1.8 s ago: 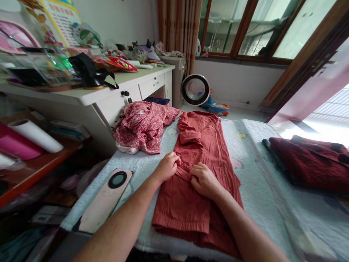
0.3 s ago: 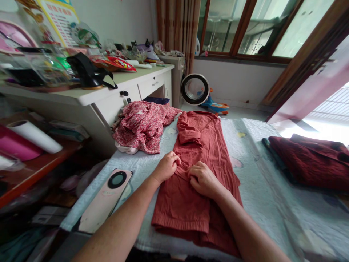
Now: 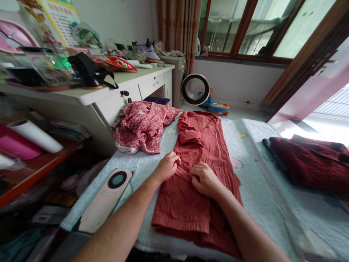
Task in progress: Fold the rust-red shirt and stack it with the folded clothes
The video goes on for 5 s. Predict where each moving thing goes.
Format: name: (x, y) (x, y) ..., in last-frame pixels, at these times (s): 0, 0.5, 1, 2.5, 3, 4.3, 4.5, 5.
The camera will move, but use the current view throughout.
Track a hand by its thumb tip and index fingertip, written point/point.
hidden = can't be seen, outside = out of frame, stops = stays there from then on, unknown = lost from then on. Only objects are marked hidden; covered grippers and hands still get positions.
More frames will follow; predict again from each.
right hand: (195, 177)/(193, 182) (193, 176)/(192, 180) (195, 176)/(188, 177) (195, 178)/(192, 183) (192, 181)/(183, 178) (193, 178)/(191, 182) (193, 180)/(187, 181) (191, 182)/(185, 181)

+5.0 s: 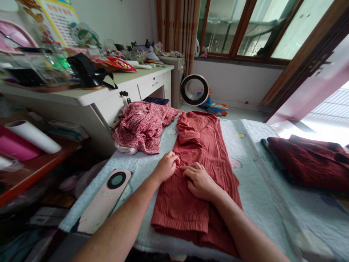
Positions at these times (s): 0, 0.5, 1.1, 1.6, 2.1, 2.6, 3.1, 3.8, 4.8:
right hand: (190, 182)/(184, 181) (189, 181)/(184, 181) (191, 178)/(186, 181) (192, 176)/(191, 181) (192, 176)/(192, 180) (189, 180)/(182, 180) (188, 179)/(180, 177) (190, 176)/(190, 181) (190, 176)/(190, 183)

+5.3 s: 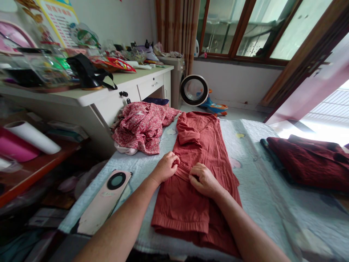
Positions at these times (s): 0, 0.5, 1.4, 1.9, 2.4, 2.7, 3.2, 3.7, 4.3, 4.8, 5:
right hand: (191, 176)/(193, 182) (190, 177)/(188, 183) (191, 177)/(191, 184) (190, 176)/(194, 183) (191, 176)/(194, 183) (191, 175)/(194, 183) (190, 177)/(186, 183) (189, 178)/(184, 181) (190, 177)/(191, 183) (189, 179)/(186, 184) (189, 177)/(186, 184)

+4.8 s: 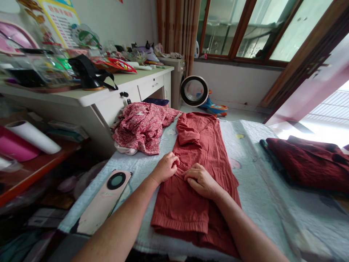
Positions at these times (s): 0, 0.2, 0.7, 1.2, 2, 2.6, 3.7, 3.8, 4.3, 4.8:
right hand: (189, 179)/(186, 184) (189, 178)/(186, 184) (189, 177)/(192, 186) (189, 178)/(188, 184) (189, 178)/(187, 184) (189, 177)/(194, 185) (189, 177)/(193, 185) (189, 177)/(193, 184) (190, 177)/(188, 183) (190, 177)/(193, 185)

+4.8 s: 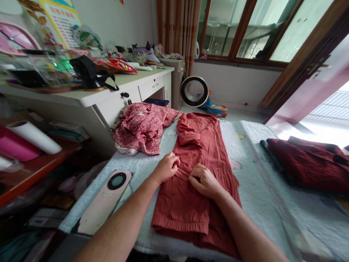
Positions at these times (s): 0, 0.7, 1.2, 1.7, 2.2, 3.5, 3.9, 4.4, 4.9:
right hand: (191, 177)/(193, 185) (191, 178)/(187, 184) (190, 179)/(186, 183) (190, 178)/(189, 186) (191, 177)/(192, 185) (189, 179)/(186, 185) (190, 178)/(189, 186) (192, 177)/(192, 185) (190, 181)/(182, 180)

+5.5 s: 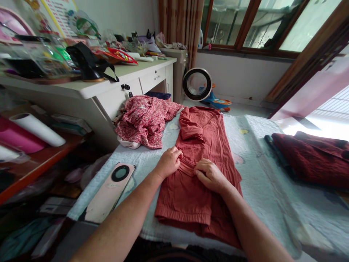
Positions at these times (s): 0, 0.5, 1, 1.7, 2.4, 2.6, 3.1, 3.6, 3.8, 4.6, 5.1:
left hand: (177, 159)/(182, 160) (181, 163)/(185, 163) (182, 164)/(186, 161) (190, 169)/(189, 156) (189, 125)/(186, 119) (190, 128)/(188, 122) (194, 135)/(199, 124) (195, 138)/(196, 123) (195, 138)/(196, 124) (196, 139)/(194, 128) (196, 139)/(194, 128)
right hand: (196, 171)/(193, 177) (187, 181)/(183, 166) (195, 191)/(195, 170) (218, 179)/(213, 169) (202, 134)/(198, 125) (206, 128)/(202, 125) (213, 129)/(208, 121) (204, 132)/(212, 121) (205, 132)/(210, 121) (245, 127)/(239, 125) (229, 137)/(231, 138)

